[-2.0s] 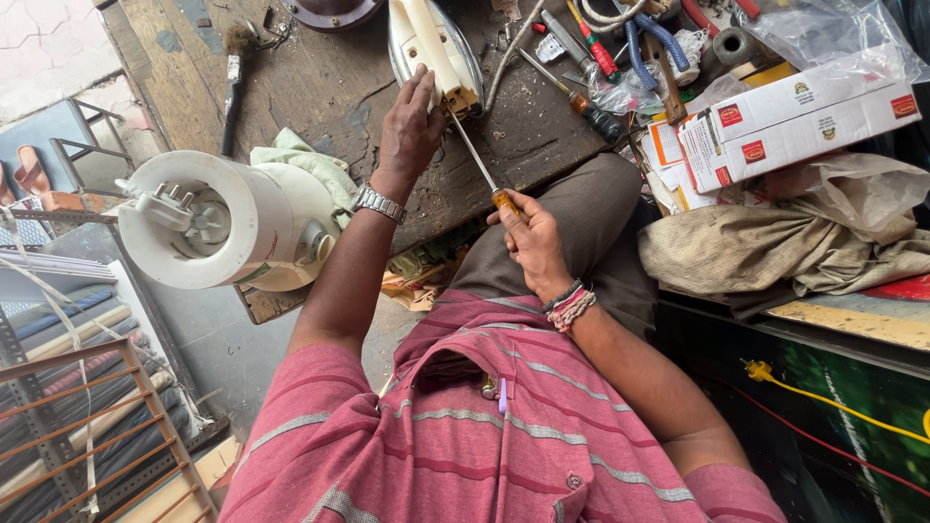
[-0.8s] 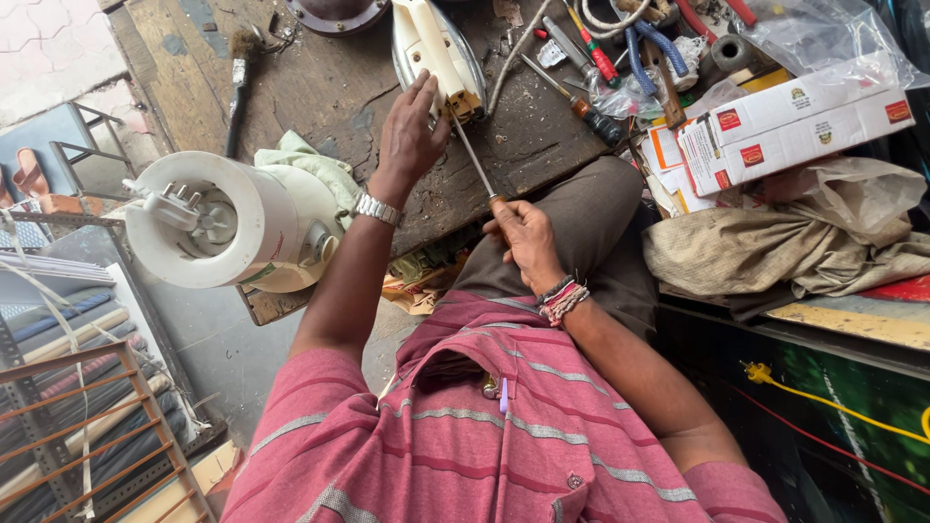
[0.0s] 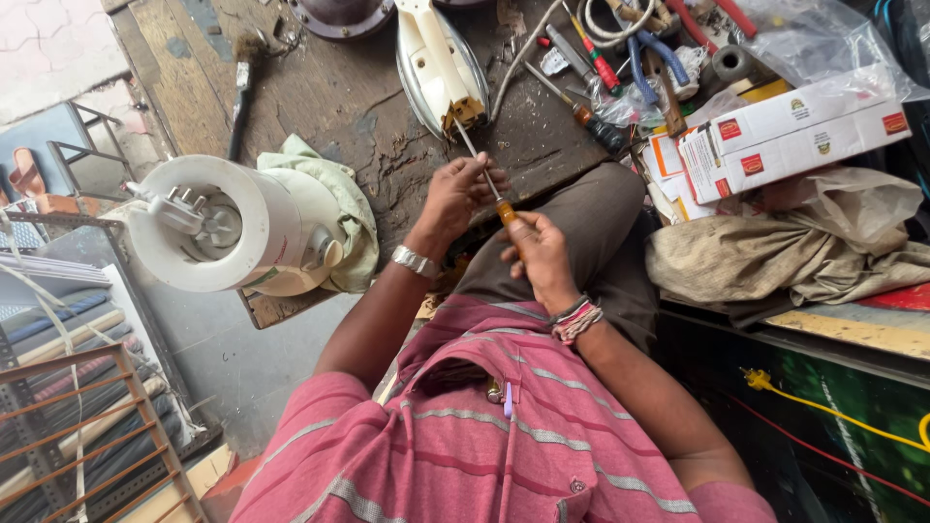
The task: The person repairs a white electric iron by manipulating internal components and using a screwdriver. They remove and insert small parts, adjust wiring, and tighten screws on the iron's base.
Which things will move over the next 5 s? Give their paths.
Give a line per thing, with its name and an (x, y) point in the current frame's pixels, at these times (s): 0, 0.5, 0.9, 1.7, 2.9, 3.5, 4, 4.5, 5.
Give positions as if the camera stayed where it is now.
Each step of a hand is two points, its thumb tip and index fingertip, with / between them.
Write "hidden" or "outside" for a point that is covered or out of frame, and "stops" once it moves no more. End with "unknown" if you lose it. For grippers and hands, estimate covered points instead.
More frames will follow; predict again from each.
left hand: (480, 162)/(485, 167) (487, 165)/(488, 169) (488, 157)/(488, 167) (453, 149)/(430, 135) (461, 131)/(433, 79) stops
right hand: (514, 221)/(509, 216) (518, 220)/(511, 221) (508, 226)/(514, 219) (501, 211)/(510, 210) (510, 200)/(513, 210) (522, 200)/(515, 209) (504, 210)/(523, 203) (508, 199)/(511, 205) (505, 205)/(504, 204)

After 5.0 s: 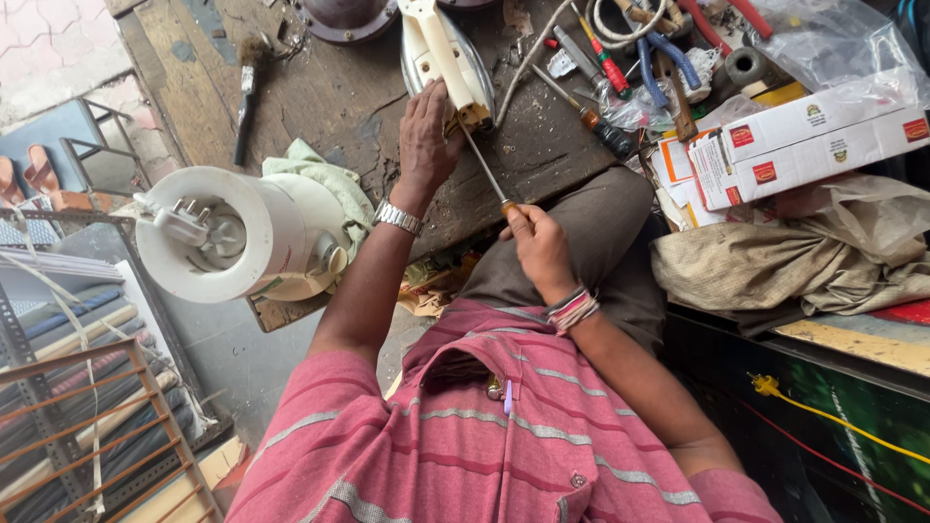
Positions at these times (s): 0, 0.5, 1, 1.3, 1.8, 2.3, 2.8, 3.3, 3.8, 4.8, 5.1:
orange-handled screwdriver: (498, 192) (499, 191) (500, 192) (503, 189) (502, 191) (500, 188) (498, 189) (513, 197) (527, 200) (529, 196) (532, 193)
left hand: (461, 131)/(445, 81) (467, 132)/(447, 80) (464, 129)/(448, 80) (464, 131)/(449, 80) (468, 130)/(450, 81) (469, 130)/(450, 82) (463, 131)/(449, 83) (460, 134)/(439, 106) (462, 141)/(462, 127) (444, 126)/(442, 130) (448, 136)/(439, 124)
right hand: (511, 211)/(510, 209) (522, 208)/(508, 214) (510, 214)/(503, 216) (503, 212)/(519, 192) (501, 215)/(518, 199) (503, 212)/(514, 202) (517, 202)/(503, 213) (528, 224)/(522, 224) (539, 232)/(531, 227) stops

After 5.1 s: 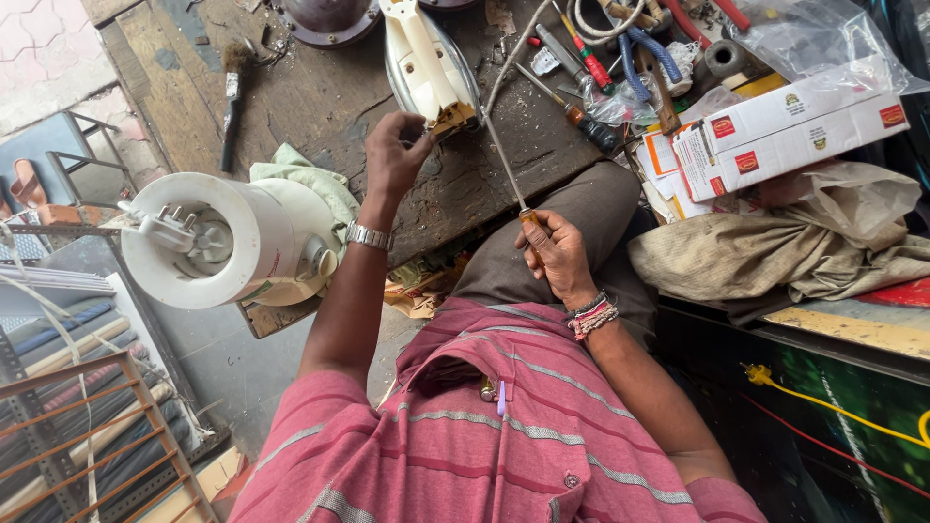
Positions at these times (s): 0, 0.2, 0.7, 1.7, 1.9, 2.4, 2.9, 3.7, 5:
orange-handled screwdriver: (517, 190) (541, 177) (562, 128) (534, 83) stops
left hand: (432, 135)/(422, 124) (424, 143)/(406, 124) (459, 171)/(451, 159) (476, 184)/(472, 163) (476, 183)/(472, 159) (475, 184)/(470, 160) (467, 184)/(462, 161) (449, 162)/(440, 147) (455, 140)/(446, 130)
right hand: (529, 224)/(522, 219) (545, 212)/(541, 208) (576, 166)/(588, 140) (490, 140)/(504, 133) (517, 101)/(521, 106) (501, 143)/(506, 136) (493, 135)/(493, 122) (472, 132)/(478, 122) (505, 50)/(506, 39)

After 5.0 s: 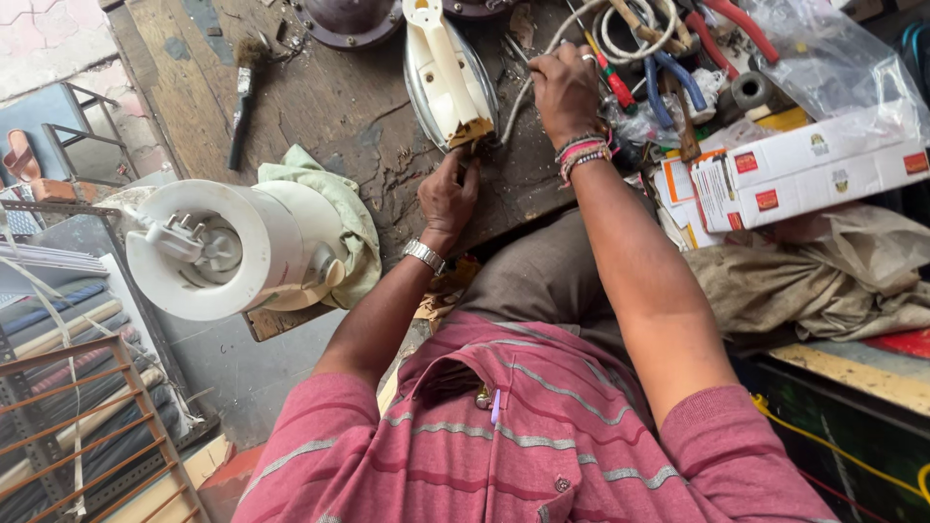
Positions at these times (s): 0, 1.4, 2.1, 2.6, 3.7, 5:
left hand: (475, 161)/(466, 150) (471, 171)/(473, 164) (467, 165)/(468, 162) (459, 169)/(457, 169) stops
right hand: (531, 74)/(533, 63) (491, 173)/(491, 166) (486, 166)/(489, 159) (487, 154)/(495, 151) (471, 145)/(489, 139) (472, 148)/(483, 144)

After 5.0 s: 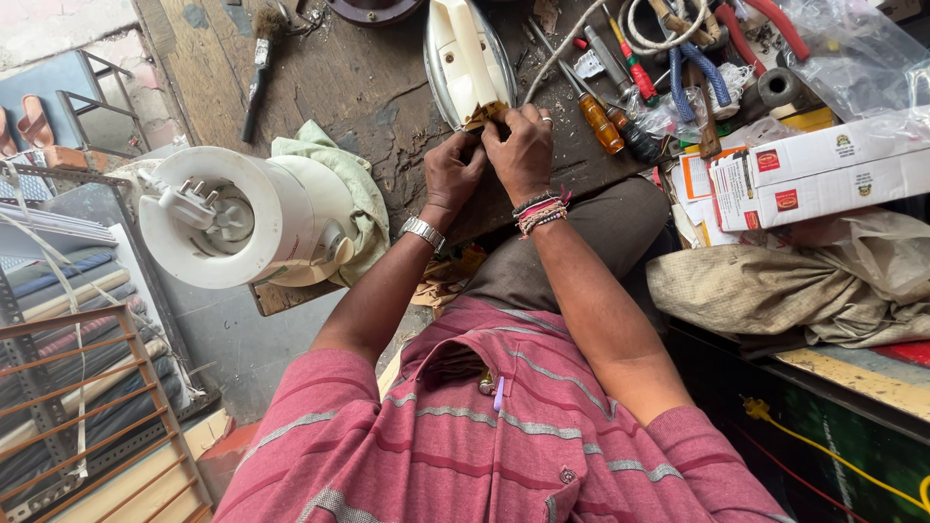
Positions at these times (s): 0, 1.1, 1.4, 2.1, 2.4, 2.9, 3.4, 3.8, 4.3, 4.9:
round steel tin of screws: hidden hidden hidden hidden hidden outside outside outside outside (586, 129)
left hand: (482, 144)/(475, 145) (484, 144)/(475, 146) (481, 145)/(476, 143) (489, 166)/(483, 152) (506, 177)/(514, 163) (437, 141)/(422, 153) (443, 133)/(426, 148) (440, 151)/(426, 154) (430, 149)/(421, 159) (460, 112)/(444, 140)
right hand: (488, 121)/(500, 118) (488, 118)/(501, 118) (521, 120)/(525, 118) (513, 158)/(516, 146) (511, 169)/(516, 160) outside outside outside outside (551, 180)/(588, 105)

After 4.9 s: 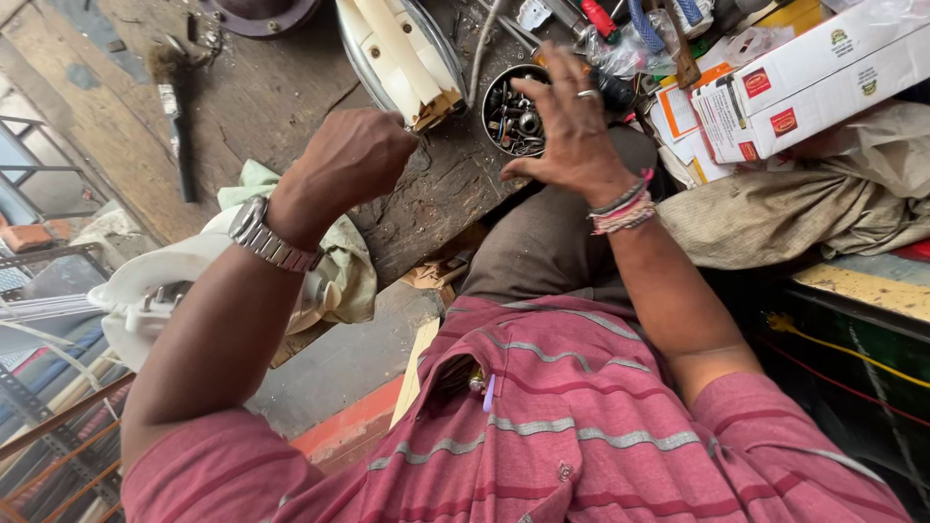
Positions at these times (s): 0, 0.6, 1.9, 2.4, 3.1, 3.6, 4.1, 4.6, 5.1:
left hand: (384, 129)/(376, 164) (393, 124)/(386, 159) (445, 132)/(437, 137) (398, 130)/(386, 153) (468, 169)/(464, 162) (433, 153)/(420, 151) (439, 148)/(430, 139) (439, 139)/(430, 141) (437, 144)/(424, 143)
right hand: (503, 169)/(518, 82) (520, 131)/(527, 130) (549, 142)/(549, 134) (486, 174)/(490, 171) (484, 167)/(486, 159) (454, 145)/(451, 136) (462, 145)/(463, 138) (458, 147)/(461, 140) (457, 150)/(458, 143)

